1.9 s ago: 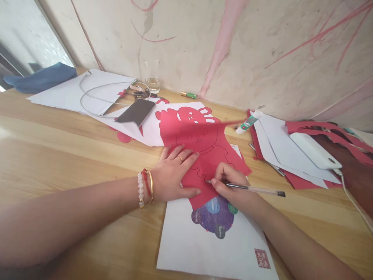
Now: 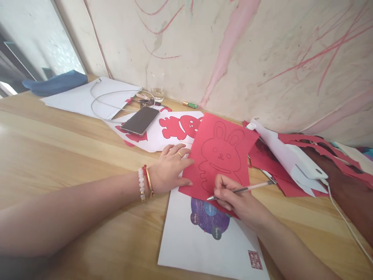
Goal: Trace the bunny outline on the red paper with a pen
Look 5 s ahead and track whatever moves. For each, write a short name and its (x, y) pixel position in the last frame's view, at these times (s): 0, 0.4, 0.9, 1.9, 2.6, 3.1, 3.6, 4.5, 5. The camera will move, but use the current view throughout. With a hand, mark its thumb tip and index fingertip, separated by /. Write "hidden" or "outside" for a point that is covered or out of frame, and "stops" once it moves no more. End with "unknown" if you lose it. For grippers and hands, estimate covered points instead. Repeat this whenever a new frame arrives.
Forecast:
red paper with bunny outline: (217, 162) (243, 184) (235, 188) (236, 188) (239, 186) (237, 187) (239, 187) (234, 189) (234, 189)
clear pen with black ends: (242, 190) (248, 188) (240, 197) (237, 199) stops
left hand: (190, 181)/(193, 165) (196, 191)/(197, 177) (195, 189)/(198, 174) stops
right hand: (213, 190)/(224, 196) (217, 181)/(227, 188) (208, 184)/(218, 190) (205, 185)/(215, 192) (207, 184)/(217, 191) (206, 185)/(215, 191) stops

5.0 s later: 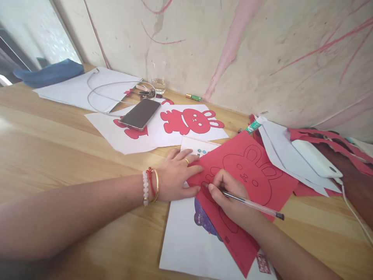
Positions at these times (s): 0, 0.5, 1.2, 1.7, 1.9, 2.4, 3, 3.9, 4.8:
red paper with bunny outline: (241, 188) (242, 188) (241, 188) (241, 188) (241, 188) (241, 189) (242, 189) (252, 204) (248, 203)
clear pen with black ends: (244, 201) (244, 200) (245, 198) (245, 199) (244, 200) (244, 199) (244, 199) (257, 184) (242, 189)
left hand: (198, 187)/(201, 172) (197, 187)/(201, 173) (198, 187)/(201, 173) (198, 187)/(201, 172) (198, 187)/(201, 172) (198, 187)/(201, 172) (198, 187)/(200, 173) (204, 196)/(202, 164) (199, 188)/(200, 172)
right hand: (209, 184)/(219, 192) (209, 185)/(219, 192) (210, 183)/(220, 191) (210, 183)/(219, 191) (210, 185)/(219, 192) (209, 184)/(219, 192) (209, 185)/(219, 192) (224, 174)/(235, 185) (209, 174)/(219, 181)

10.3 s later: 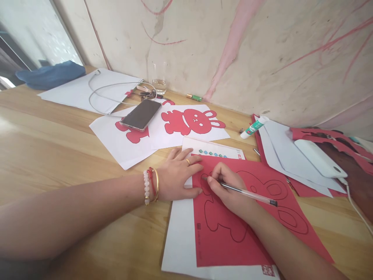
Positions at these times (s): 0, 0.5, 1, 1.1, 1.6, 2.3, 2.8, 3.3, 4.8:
clear pen with black ends: (241, 191) (241, 190) (242, 190) (241, 190) (242, 190) (242, 190) (242, 190) (251, 180) (242, 180)
right hand: (208, 178)/(217, 184) (208, 177)/(218, 183) (209, 178)/(218, 184) (208, 178)/(218, 184) (208, 179)/(218, 185) (209, 179)/(218, 184) (209, 181)/(218, 185) (219, 168)/(227, 176) (212, 168)/(221, 175)

